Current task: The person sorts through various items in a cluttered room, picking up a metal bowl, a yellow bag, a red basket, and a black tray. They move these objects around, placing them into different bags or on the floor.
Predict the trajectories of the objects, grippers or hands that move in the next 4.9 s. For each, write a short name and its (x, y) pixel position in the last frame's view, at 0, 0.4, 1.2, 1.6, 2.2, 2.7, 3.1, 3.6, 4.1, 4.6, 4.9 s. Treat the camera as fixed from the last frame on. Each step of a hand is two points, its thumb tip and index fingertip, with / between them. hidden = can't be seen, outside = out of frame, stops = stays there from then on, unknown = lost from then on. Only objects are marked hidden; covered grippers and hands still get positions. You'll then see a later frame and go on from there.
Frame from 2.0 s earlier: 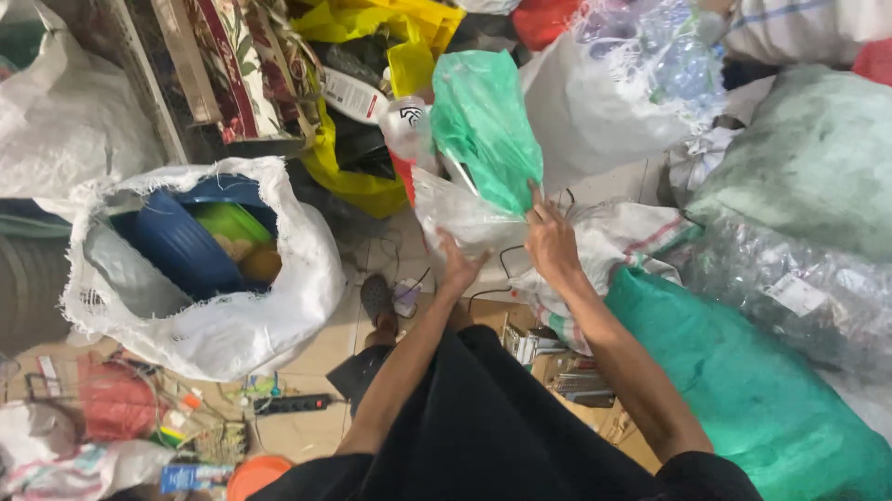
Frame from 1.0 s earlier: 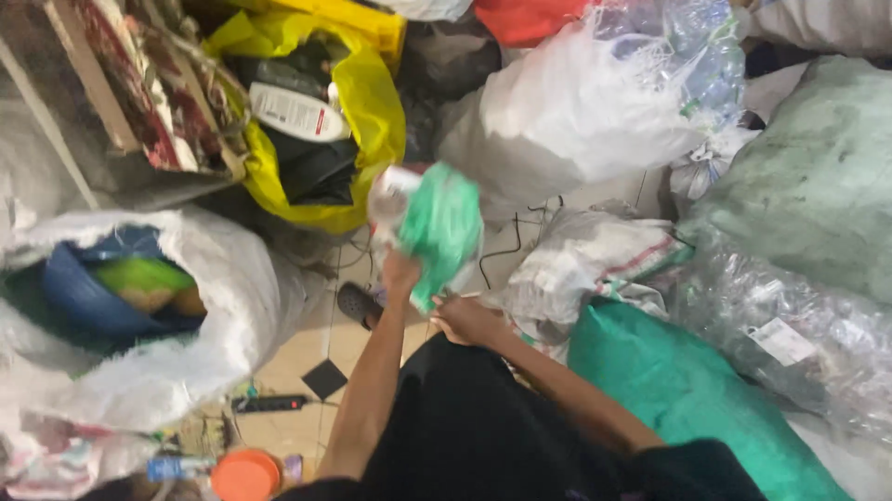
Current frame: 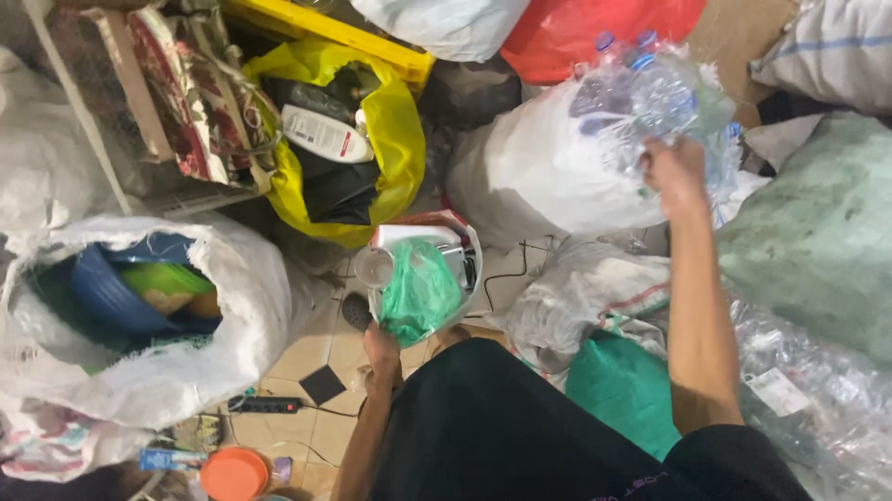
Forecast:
clear bag stuffed with green and red plastic: (418, 278) (409, 273) (436, 269) (431, 278) (426, 284) (434, 304) (442, 289) (450, 268) (460, 264) (457, 236) (457, 236)
white sack of clear plastic bottles: (592, 150) (595, 144) (587, 148) (577, 147) (570, 142) stops
left hand: (387, 329)/(384, 319) (386, 332)/(383, 321) (409, 333)/(406, 327) (407, 333)/(407, 329) (399, 349)/(400, 339) (418, 361)/(417, 354) (406, 340)/(407, 329) (429, 324)/(413, 311) (447, 327)/(427, 310) (350, 377)/(378, 337) outside/(229, 458)
right hand: (647, 139)/(654, 137) (677, 116)/(673, 134) (675, 106)/(668, 144) (572, 86)/(562, 102) (731, 147)/(762, 133) (482, 283)/(484, 277) (496, 283)/(493, 276) (501, 286)/(509, 271) (507, 300)/(512, 287) (387, 385)/(371, 353) (332, 409)/(305, 379)

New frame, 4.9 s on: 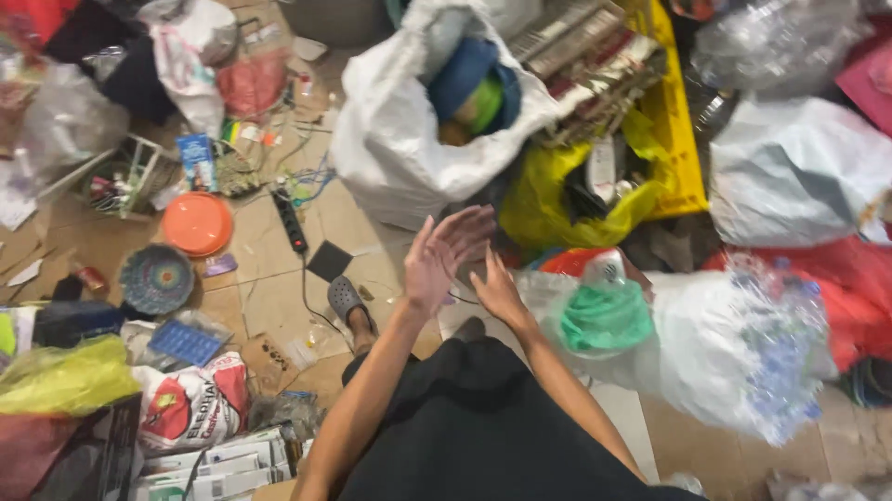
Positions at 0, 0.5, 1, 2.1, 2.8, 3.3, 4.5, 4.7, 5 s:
left hand: (430, 220)/(478, 212) (316, 235)/(321, 221) (240, 126)/(254, 125) outside/(315, 3) (311, 7)/(322, 25) outside/(306, 13) outside outside outside
right hand: (471, 273)/(484, 236) (380, 215)/(389, 192) (405, 156)/(414, 145) (358, 99)/(380, 96) (325, 57)/(337, 48) (320, 43)/(332, 45) outside outside outside

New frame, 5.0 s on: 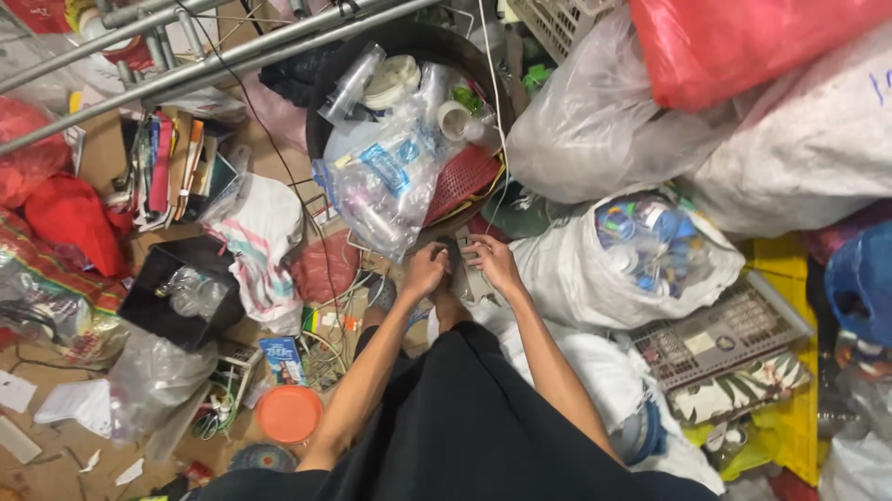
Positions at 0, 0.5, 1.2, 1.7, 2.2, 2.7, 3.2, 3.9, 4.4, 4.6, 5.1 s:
red plastic basket: (461, 181) (464, 164) (464, 145) (456, 124) (491, 122) (514, 166) (508, 160) (527, 164) (577, 201) (586, 229) (721, 220)
left hand: (445, 249)/(449, 247) (458, 203)/(450, 192) (445, 185)/(445, 182) (432, 183)/(433, 174) (454, 234)/(468, 218) (479, 274)/(472, 267) (415, 210)/(405, 200) (406, 143)/(403, 119) (456, 189)/(459, 176) (477, 216)/(481, 204) (615, 222)/(623, 201)
right hand: (479, 243)/(470, 237) (490, 226)/(481, 221) (503, 222)/(494, 213) (500, 216)/(493, 210) (519, 253)/(509, 241) (544, 245)/(522, 231) (562, 232)/(568, 216) (565, 263)/(580, 248) (600, 295)/(615, 281) (611, 313)/(623, 301) (659, 347)/(664, 329)

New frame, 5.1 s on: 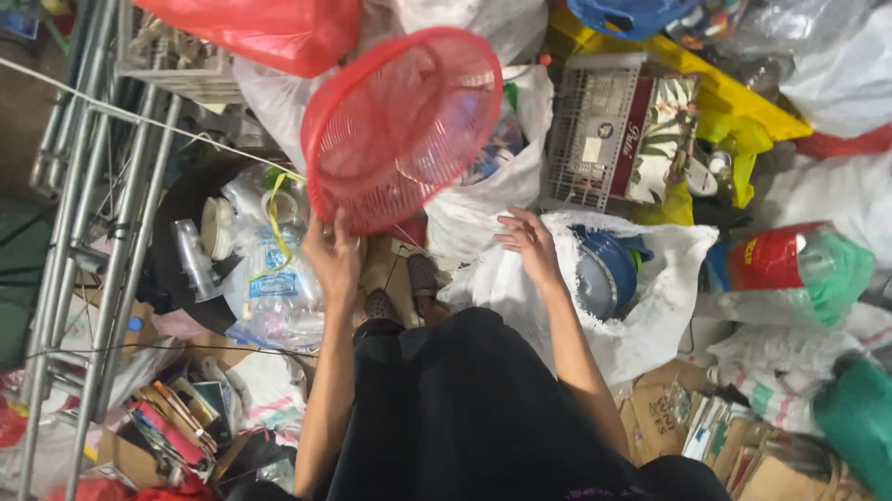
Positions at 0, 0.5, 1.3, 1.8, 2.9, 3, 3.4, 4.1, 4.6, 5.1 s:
red plastic basket: (401, 128) (492, 135) (469, 127) (476, 124) (456, 123) (435, 122) (313, 158) (124, 384) (203, 298) (292, 216)
left hand: (342, 212)/(333, 193) (429, 190)/(457, 162) (454, 207)/(429, 140) (472, 189)/(440, 132) (345, 204)/(329, 193) (330, 206)/(316, 193) (252, 262)/(265, 252) (103, 452)/(130, 443) (182, 377)/(205, 365) (246, 299)/(268, 296)
right hand: (514, 227)/(511, 208) (543, 231)/(538, 217) (514, 174)/(509, 174) (514, 178)/(513, 175) (509, 195)/(510, 181) (496, 193)/(497, 179) (406, 218)/(405, 202) (304, 335)/(297, 329) (350, 283)/(347, 268) (407, 214)/(396, 206)

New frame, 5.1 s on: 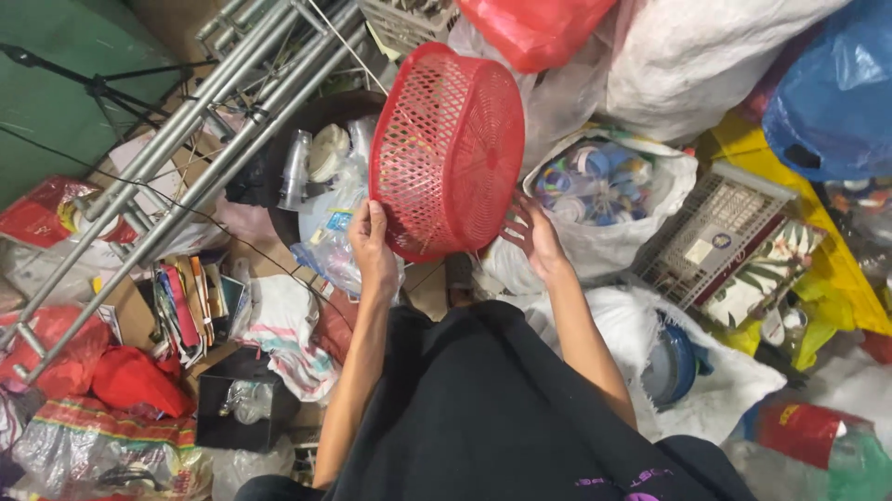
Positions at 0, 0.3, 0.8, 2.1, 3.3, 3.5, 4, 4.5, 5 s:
red plastic basket: (446, 153) (470, 152) (545, 164) (600, 159) (623, 146) (630, 166) (615, 170) (608, 172) (610, 186)
left hand: (373, 204)/(388, 211) (395, 199)/(414, 188) (463, 182)/(487, 170) (551, 118)/(549, 96) (537, 144)/(539, 119) (530, 172)/(533, 156) (517, 225)/(515, 205) (491, 236)/(492, 232) (508, 242)/(503, 239)
right hand: (524, 201)/(512, 190) (542, 188)/(520, 188) (612, 214)/(607, 206) (674, 207)/(670, 195) (660, 206)/(659, 195) (646, 233)/(644, 230) (615, 229)/(613, 226) (647, 170)/(687, 154) (587, 179)/(620, 150)

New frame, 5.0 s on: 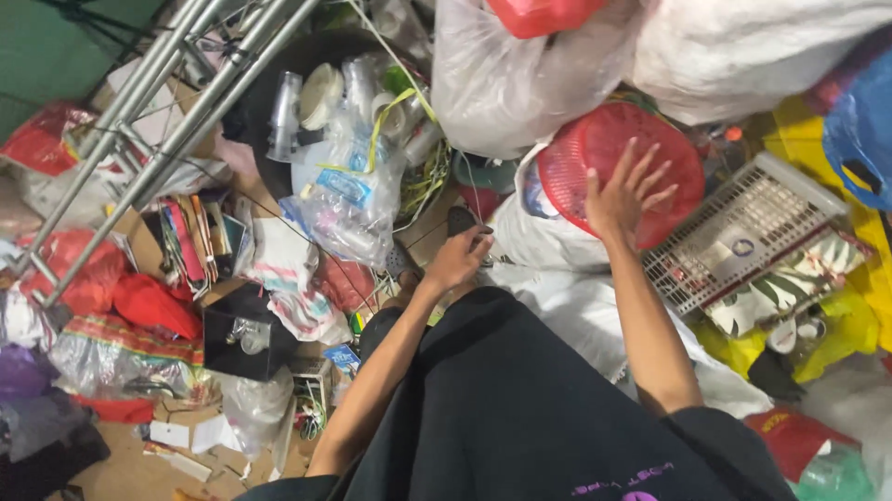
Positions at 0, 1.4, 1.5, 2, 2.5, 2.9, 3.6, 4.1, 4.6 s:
red plastic basket: (620, 174) (577, 145) stops
clear plastic bag with blue print: (346, 198) (346, 198) (346, 198) (307, 158) (336, 167) stops
left hand: (490, 238)/(487, 231) (346, 260)/(350, 256) (327, 272)/(329, 263) (275, 273)/(282, 274) (283, 263)/(287, 257) (273, 290)/(282, 286) (258, 288)/(266, 286) (299, 258)/(301, 253) (306, 252)/(312, 246)
right hand: (588, 172)/(632, 142) (427, 225)/(439, 202) (388, 239)/(396, 231) (337, 151)/(348, 140) (332, 236)/(341, 200) (378, 264)/(386, 258) (423, 295)/(426, 287) (424, 259)/(423, 256) (445, 246)/(443, 242)

